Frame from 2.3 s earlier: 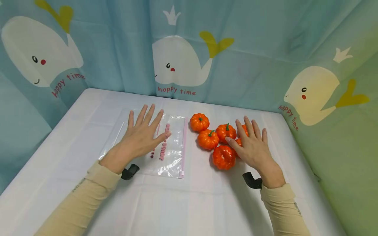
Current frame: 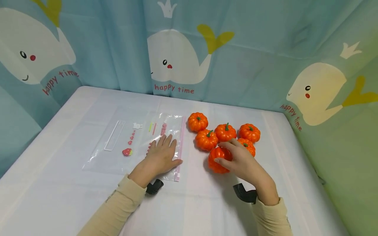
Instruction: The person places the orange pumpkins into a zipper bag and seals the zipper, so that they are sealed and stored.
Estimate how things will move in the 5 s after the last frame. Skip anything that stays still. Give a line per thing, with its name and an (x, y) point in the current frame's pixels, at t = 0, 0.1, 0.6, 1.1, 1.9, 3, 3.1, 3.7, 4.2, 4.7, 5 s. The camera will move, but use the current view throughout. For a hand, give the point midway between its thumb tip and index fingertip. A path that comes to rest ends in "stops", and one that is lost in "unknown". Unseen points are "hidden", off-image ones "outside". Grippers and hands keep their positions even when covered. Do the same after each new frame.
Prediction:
small orange pumpkin: (220, 160) (219, 159) (211, 158) (206, 158) (209, 162) (208, 161) (208, 160) (208, 159) (206, 158) (195, 153) (190, 149)
right hand: (218, 153) (217, 154) (209, 158) (205, 159) (208, 162) (207, 161) (207, 161) (206, 160) (205, 161) (194, 153) (190, 150)

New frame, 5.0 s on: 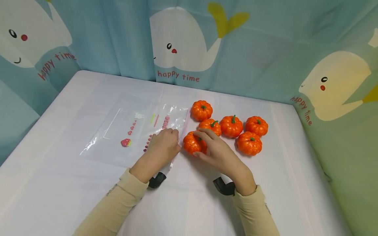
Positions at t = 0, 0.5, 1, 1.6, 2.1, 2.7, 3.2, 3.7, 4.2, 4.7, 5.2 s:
clear zipper bag: (138, 134) (139, 134) (140, 134) (140, 135) (139, 137) (141, 141) (138, 138) (137, 139) (135, 139) (147, 125) (145, 125)
small orange pumpkin: (194, 144) (190, 146) (188, 146) (187, 141) (187, 141) (184, 146) (183, 147) (183, 146) (180, 146) (178, 145) (176, 143)
left hand: (175, 144) (174, 139) (175, 144) (176, 139) (182, 141) (185, 139) (184, 138) (178, 136) (174, 132) (176, 132) (161, 144)
right hand: (194, 145) (190, 146) (187, 148) (186, 144) (187, 143) (188, 146) (188, 147) (188, 146) (184, 146) (179, 147) (179, 144)

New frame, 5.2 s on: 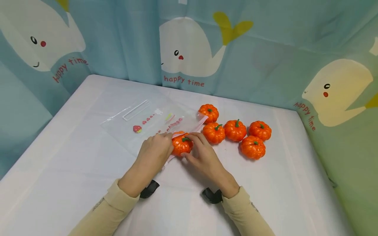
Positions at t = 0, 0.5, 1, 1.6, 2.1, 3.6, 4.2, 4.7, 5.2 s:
small orange pumpkin: (181, 144) (177, 142) (175, 143) (172, 141) (170, 138) (162, 130) stops
small orange pumpkin: (213, 133) (213, 133) (213, 133) (213, 133) (213, 133) (212, 133) (210, 134) (200, 139) (188, 143)
left hand: (167, 145) (167, 136) (166, 139) (167, 136) (168, 135) (172, 134) (166, 138) stops
right hand: (184, 146) (179, 143) (176, 150) (174, 156) (172, 155) (212, 134) (209, 136) (200, 142) (189, 147)

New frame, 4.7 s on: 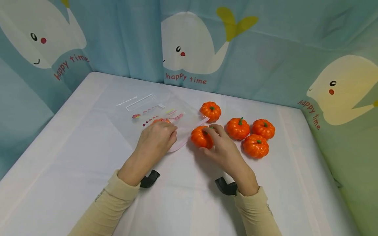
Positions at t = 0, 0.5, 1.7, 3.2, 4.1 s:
small orange pumpkin: (162, 128) (162, 128) (153, 127) (143, 121) (143, 117)
small orange pumpkin: (202, 137) (190, 141) (178, 141) hidden hidden
left hand: (167, 136) (168, 137) (170, 137) (172, 136) (176, 135)
right hand: (202, 140) (190, 146) (177, 149) (172, 153) (169, 158)

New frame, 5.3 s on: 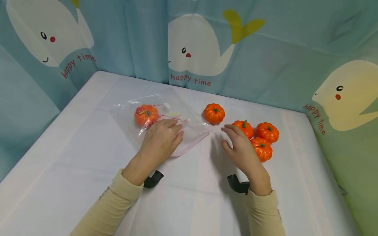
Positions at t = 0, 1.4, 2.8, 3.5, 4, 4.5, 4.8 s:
small orange pumpkin: (242, 130) (235, 136) (230, 141) (233, 140) (233, 138) (225, 137) (213, 143)
right hand: (221, 135) (231, 133) (225, 136) (229, 138) (229, 136) (222, 137) (211, 143)

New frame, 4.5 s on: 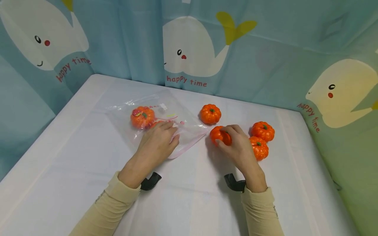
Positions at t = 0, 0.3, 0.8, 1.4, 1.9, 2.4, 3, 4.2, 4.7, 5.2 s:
small orange pumpkin: (143, 118) (143, 118) (143, 118) (143, 118) (143, 118) (143, 118) (135, 110) stops
small orange pumpkin: (159, 129) (159, 129) (159, 129) (159, 129) (159, 129) (159, 129) (151, 123) (147, 123) stops
small orange pumpkin: (221, 136) (210, 143) (191, 149) (182, 150) (180, 147) (177, 147) hidden hidden hidden hidden
right hand: (219, 136) (208, 143) (188, 151) (181, 155) (178, 153) (180, 160) (173, 156) (172, 158) (173, 159) (179, 158)

